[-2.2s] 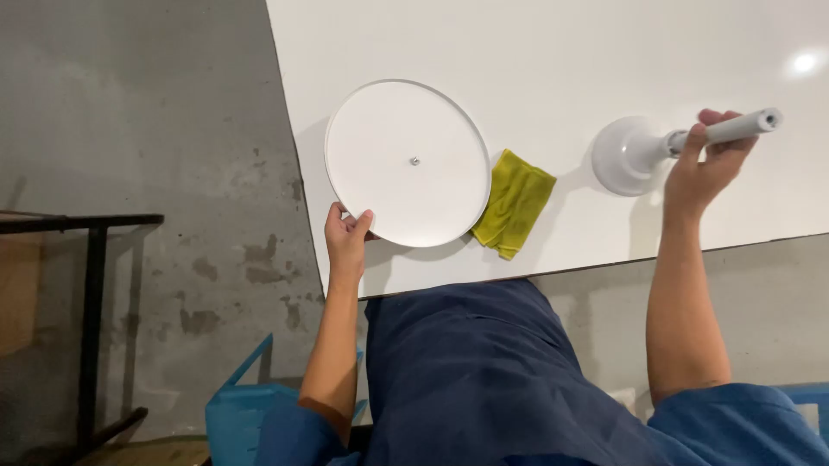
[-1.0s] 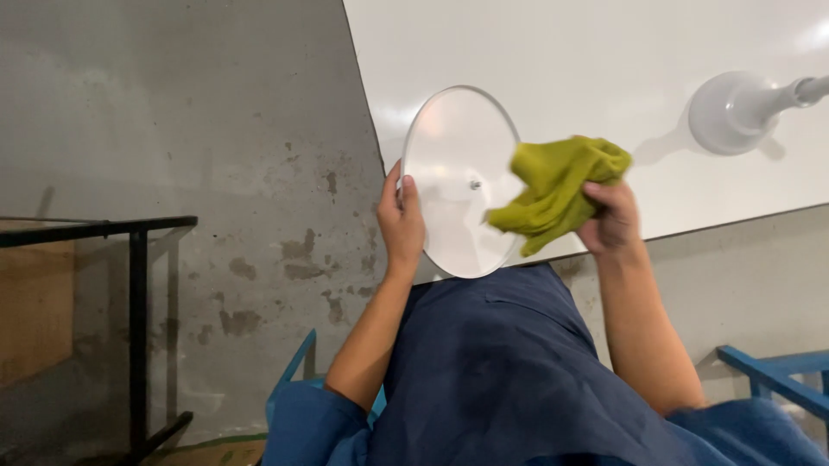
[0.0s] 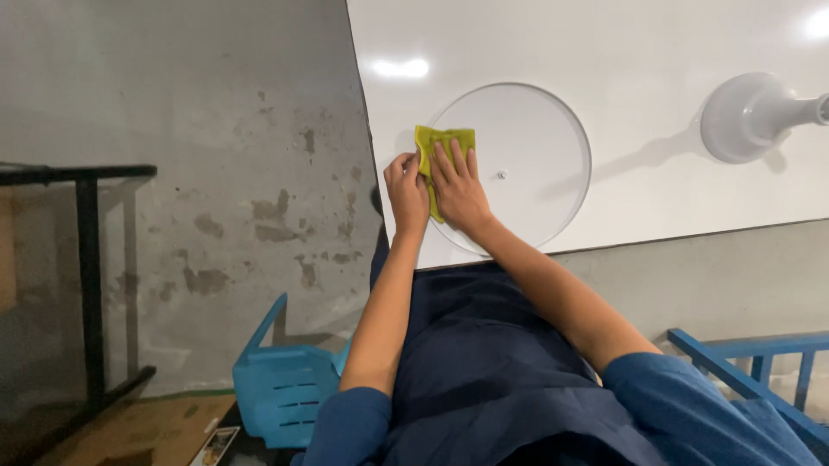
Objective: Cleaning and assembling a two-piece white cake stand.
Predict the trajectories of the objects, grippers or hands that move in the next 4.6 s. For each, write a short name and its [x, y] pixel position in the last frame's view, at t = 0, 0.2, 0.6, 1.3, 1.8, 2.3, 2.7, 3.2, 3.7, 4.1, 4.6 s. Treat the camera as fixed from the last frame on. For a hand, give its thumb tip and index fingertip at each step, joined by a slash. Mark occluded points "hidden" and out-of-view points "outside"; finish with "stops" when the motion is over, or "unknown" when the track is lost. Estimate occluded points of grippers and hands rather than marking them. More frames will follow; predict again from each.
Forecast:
round white cake stand plate: [505, 170] [502, 162] [490, 157] [497, 158] [500, 161] [494, 151] [498, 145] [499, 151] [503, 140] [504, 149] [507, 162]
yellow-green cleaning cloth: [444, 162] [437, 144] [501, 97] [457, 103] [537, 112] [497, 90] [553, 145] [555, 129] [520, 82] [554, 185] [471, 216]
left hand: [418, 177]/[418, 155] [417, 173]/[414, 154] [408, 170]/[405, 145] [413, 171]/[413, 141] [413, 168]/[417, 136] [462, 150]/[451, 119] [464, 143]/[454, 112] [469, 147]/[464, 115] [468, 146]/[460, 112] [470, 144]/[465, 113] [453, 139]/[450, 107]
right hand: [434, 187]/[434, 157] [438, 162]/[429, 141] [502, 104]/[496, 81] [458, 117]/[450, 100] [540, 115]/[544, 94] [493, 101]/[487, 79] [552, 149]/[558, 124] [554, 140]/[556, 117] [516, 98]/[508, 76] [552, 193]/[552, 175] [473, 234]/[467, 211]

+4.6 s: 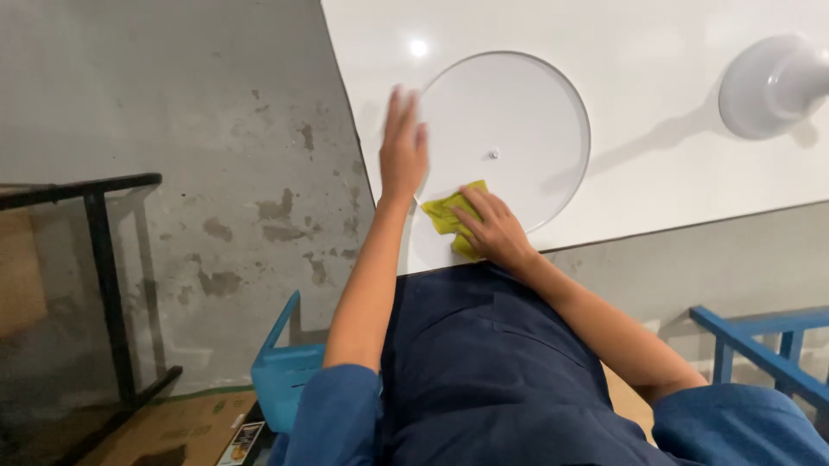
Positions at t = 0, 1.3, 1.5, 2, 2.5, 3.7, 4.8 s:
round white cake stand plate: [497, 151] [487, 149] [487, 170] [488, 169] [502, 123] [502, 123] [522, 161]
yellow-green cleaning cloth: [457, 215] [500, 98] [530, 139] [537, 145] [552, 106] [552, 106] [538, 108]
left hand: [437, 128]/[431, 93] [398, 162]/[400, 126] [397, 159]/[404, 122] [425, 171]/[400, 144] [292, 233]/[290, 230] [372, 221]/[373, 214] [513, 156]/[468, 123]
right hand: [462, 230]/[455, 207] [514, 85]/[502, 67] [546, 130]/[539, 106] [548, 141]/[547, 112] [582, 140]/[600, 107] [563, 216]/[576, 194] [533, 133]/[533, 93]

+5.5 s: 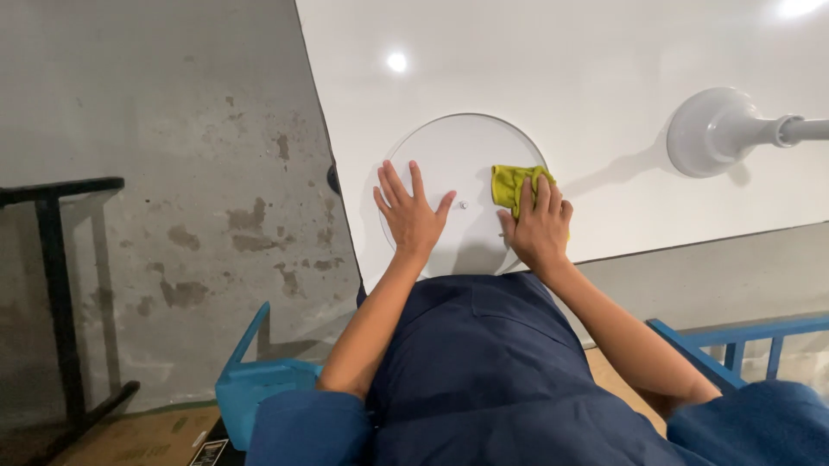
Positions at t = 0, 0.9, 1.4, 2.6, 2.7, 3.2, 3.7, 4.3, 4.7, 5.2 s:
round white cake stand plate: [464, 201] [478, 189] [473, 196] [491, 207] [491, 210] [483, 219] [494, 222] [473, 229] [464, 242] [475, 241]
yellow-green cleaning cloth: [521, 189] [513, 136] [533, 188] [514, 118] [508, 125] [520, 142] [504, 150] [513, 149] [501, 167] [505, 168]
left hand: [453, 194]/[410, 162] [400, 157]/[407, 134] [400, 153]/[405, 140] [452, 213]/[440, 179] [453, 225]/[437, 191] [444, 237]/[438, 204] [455, 237]/[454, 201] [452, 215]/[458, 179] [473, 218]/[469, 162] [473, 203]/[485, 165]
right hand: [511, 210]/[530, 179] [500, 151]/[499, 121] [525, 198]/[532, 173] [508, 124]/[519, 97] [503, 135]/[516, 111] [522, 141]/[531, 126] [501, 157]/[513, 151] [512, 152]/[530, 137] [482, 176]/[492, 172] [509, 176]/[523, 164]

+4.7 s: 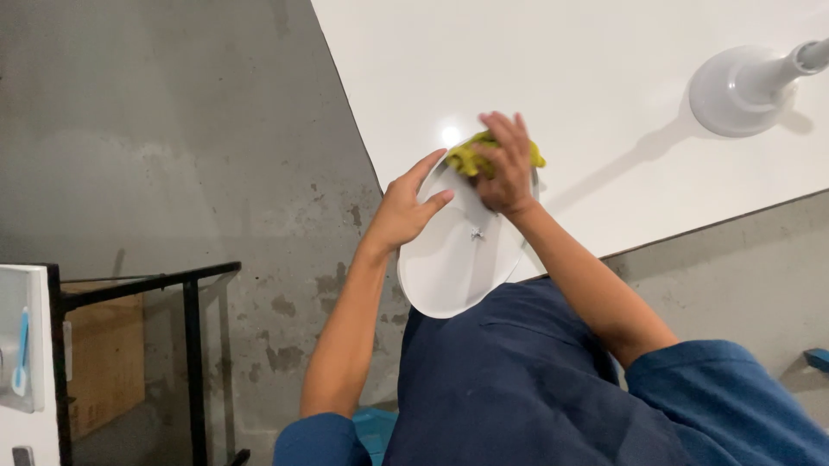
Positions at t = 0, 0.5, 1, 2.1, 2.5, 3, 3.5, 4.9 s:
round white cake stand plate: [468, 229] [474, 224] [474, 216] [484, 219] [465, 231] [469, 224] [474, 218] [472, 205]
yellow-green cleaning cloth: [487, 155] [492, 156] [523, 167] [517, 148] [489, 154] [509, 169] [512, 166] [504, 200]
left hand: [456, 196]/[446, 151] [451, 182]/[455, 148] [455, 184]/[450, 152] [499, 199]/[478, 159] [456, 148]/[459, 141] [454, 158]/[456, 138] [459, 171]/[455, 144] [456, 149]/[453, 134]
right hand: [468, 165]/[469, 156] [495, 161]/[497, 144] [529, 160]/[538, 147] [519, 138]/[522, 125] [470, 151]/[474, 126] [508, 160]/[512, 131] [515, 156]/[513, 140] [504, 186]/[518, 181]

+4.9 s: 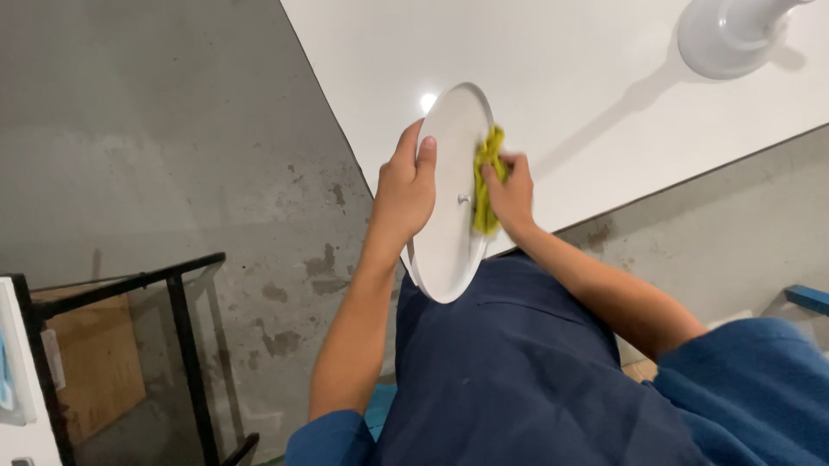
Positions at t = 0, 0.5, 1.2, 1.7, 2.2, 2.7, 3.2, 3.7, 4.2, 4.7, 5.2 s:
round white cake stand plate: [452, 193] [449, 193] [450, 175] [439, 186] [445, 177] [430, 164] [441, 151] [431, 161] [437, 161] [471, 147] [461, 138]
yellow-green cleaning cloth: [488, 180] [454, 152] [444, 216] [480, 171] [515, 121] [473, 163] [442, 211] [469, 171] [462, 185] [451, 205] [451, 170]
left hand: [429, 136]/[426, 119] [407, 134]/[412, 124] [428, 110]/[421, 95] [390, 161]/[382, 135] [400, 196]/[393, 167] [389, 182]/[373, 156] [397, 185]/[382, 158] [388, 193]/[374, 170] [400, 212]/[380, 180] [422, 174]/[420, 148] [432, 173]/[420, 142]
right hand: [487, 165]/[501, 158] [459, 165]/[458, 146] [439, 226]/[441, 212] [480, 156]/[488, 140] [540, 81]/[518, 63] [476, 169]/[486, 154] [446, 219]/[454, 198] [471, 177]/[482, 167] [467, 195]/[473, 178] [446, 214]/[460, 195] [457, 186]/[471, 166]

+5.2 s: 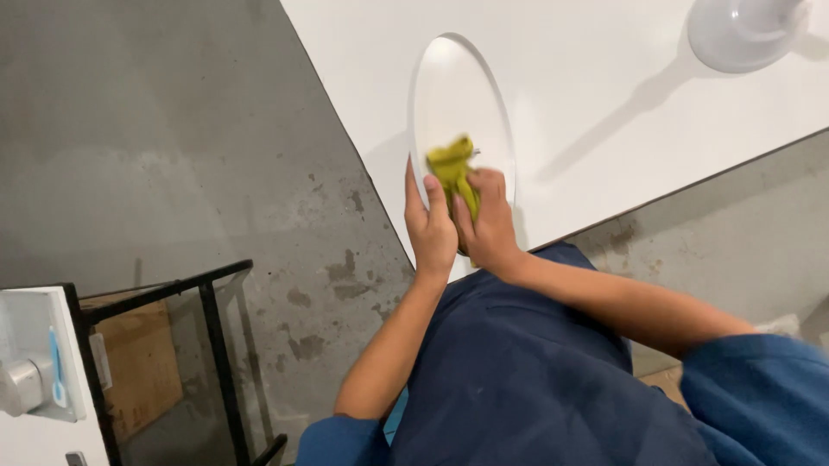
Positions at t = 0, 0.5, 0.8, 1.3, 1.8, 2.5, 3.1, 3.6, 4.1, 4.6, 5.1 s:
round white cake stand plate: [462, 145] [451, 148] [445, 152] [455, 170] [458, 181] [507, 215] [524, 209] [504, 186] [509, 202] [493, 207] [499, 199]
yellow-green cleaning cloth: [455, 176] [453, 139] [426, 192] [408, 111] [437, 92] [460, 149] [504, 134] [457, 135] [487, 119] [451, 142] [513, 132]
left hand: [433, 180]/[422, 150] [438, 156]/[413, 123] [392, 144]/[390, 108] [413, 192]/[386, 137] [422, 209]/[391, 153] [405, 168]/[438, 163] [472, 213]/[445, 179] [447, 198]/[444, 154] [477, 220]/[445, 170] [434, 168]/[430, 142] [446, 191]/[428, 154]
right hand: [461, 192]/[475, 171] [452, 148]/[462, 128] [420, 212]/[430, 192] [406, 141]/[412, 112] [433, 103]/[442, 90] [452, 141]/[457, 123] [486, 125]/[496, 110] [451, 166]/[456, 144] [478, 122]/[488, 111] [438, 180]/[437, 164] [482, 116]/[491, 107]

